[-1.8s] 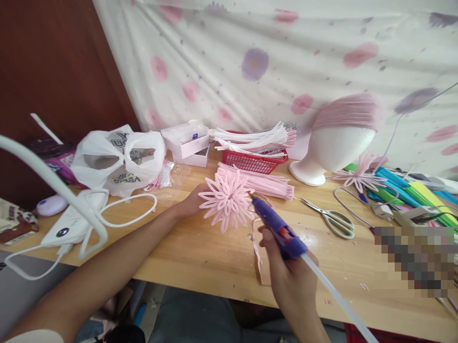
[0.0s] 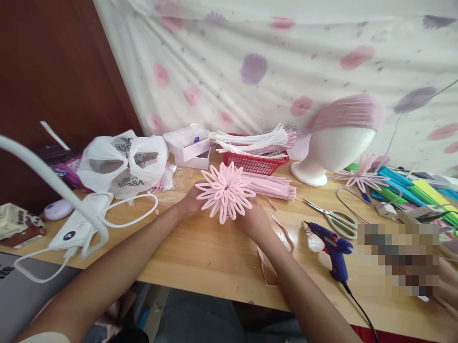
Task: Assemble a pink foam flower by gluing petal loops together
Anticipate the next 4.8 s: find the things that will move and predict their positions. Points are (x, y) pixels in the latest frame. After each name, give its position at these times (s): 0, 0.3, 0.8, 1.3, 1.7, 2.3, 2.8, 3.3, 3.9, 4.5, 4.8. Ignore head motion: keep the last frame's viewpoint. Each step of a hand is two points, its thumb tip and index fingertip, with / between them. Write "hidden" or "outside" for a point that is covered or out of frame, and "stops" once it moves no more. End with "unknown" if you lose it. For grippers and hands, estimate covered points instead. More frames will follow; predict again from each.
pink looped flower: (226, 191) (226, 192) (226, 191) (230, 199) (232, 204) (231, 207) stops
small pink petal loop: hidden hidden hidden (268, 200) (252, 192) (245, 191) (242, 193) stops
left hand: (220, 200)/(225, 194) (220, 199)/(226, 193) (220, 199)/(225, 192) (225, 207)/(227, 204) (229, 211)/(232, 207) (229, 210)/(233, 209) (230, 212)/(232, 210) (228, 210)/(233, 208) (230, 213)/(233, 210) stops
right hand: (239, 208)/(231, 206) (244, 212)/(240, 211) (241, 213)/(237, 215) (266, 199)/(265, 198) (252, 194)/(251, 190) (248, 191)/(244, 189) (247, 193)/(240, 194) stops

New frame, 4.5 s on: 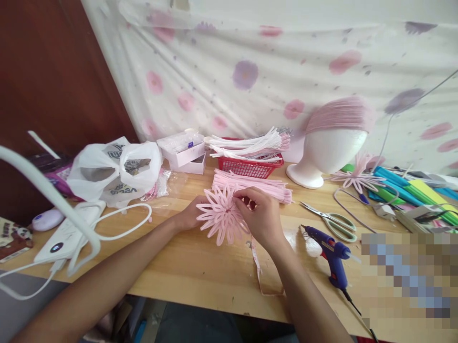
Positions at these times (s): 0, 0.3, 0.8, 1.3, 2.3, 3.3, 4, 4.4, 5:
right hand: (238, 200)/(232, 201) (238, 200)/(232, 201) (238, 200)/(232, 201) (238, 200)/(232, 201) (238, 200)/(231, 201) (243, 196)/(236, 191) (242, 198)/(231, 195) (242, 199)/(230, 194) (241, 198)/(235, 196)

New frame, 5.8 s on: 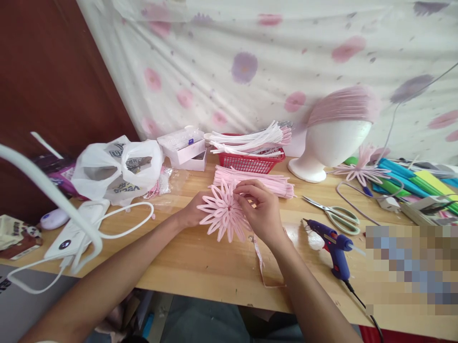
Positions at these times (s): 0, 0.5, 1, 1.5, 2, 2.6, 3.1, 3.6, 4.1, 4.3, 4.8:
pink looped flower: (225, 211) (226, 209) (223, 197) hidden hidden (226, 200) stops
left hand: (227, 216)/(228, 208) (228, 218)/(227, 212) (223, 208)/(222, 202) unknown
right hand: (238, 195)/(233, 195) (238, 195)/(233, 195) (250, 186)/(249, 178) (261, 186)/(262, 175) (281, 179)/(293, 157) (288, 223)/(289, 212) (303, 263)/(304, 276) (353, 277)/(367, 275) (322, 251)/(334, 255) (322, 249)/(330, 257) (322, 249)/(329, 259)

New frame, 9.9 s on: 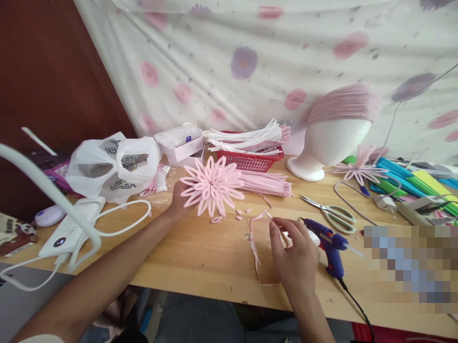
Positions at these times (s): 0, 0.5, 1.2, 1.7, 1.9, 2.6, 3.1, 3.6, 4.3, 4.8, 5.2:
pink looped flower: (213, 186) (216, 190) (222, 196) (220, 190) (220, 191) (226, 198) (227, 201) stops
blue hot glue gun: (329, 240) (329, 240) (329, 240) (329, 240) (331, 242) (272, 225) (255, 222) stops
right hand: (274, 224)/(271, 223) (257, 219)/(254, 222) (318, 258)/(328, 251) unknown

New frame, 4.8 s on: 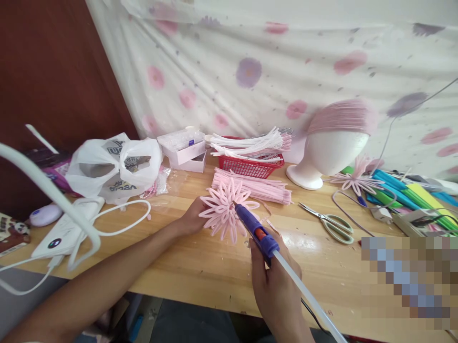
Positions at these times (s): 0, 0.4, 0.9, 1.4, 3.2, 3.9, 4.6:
pink looped flower: (229, 209) (229, 209) (229, 208) (229, 209) (219, 195) (219, 194) (222, 197)
blue hot glue gun: (257, 232) (258, 234) (257, 235) (256, 237) (327, 249) stops
small pink petal loop: hidden hidden hidden hidden (233, 227) (238, 240) (242, 242)
left hand: (227, 216)/(228, 214) (226, 216)/(228, 213) (228, 217)/(229, 216) (226, 217)/(228, 216) (220, 204)/(221, 196) (220, 203)/(221, 196) (225, 209)/(223, 206)
right hand: (253, 243)/(255, 230) (254, 245)/(256, 231) (254, 245)/(254, 233) (256, 247)/(255, 234) (232, 227)/(232, 232) (239, 239)/(235, 244) (261, 219)/(255, 223)

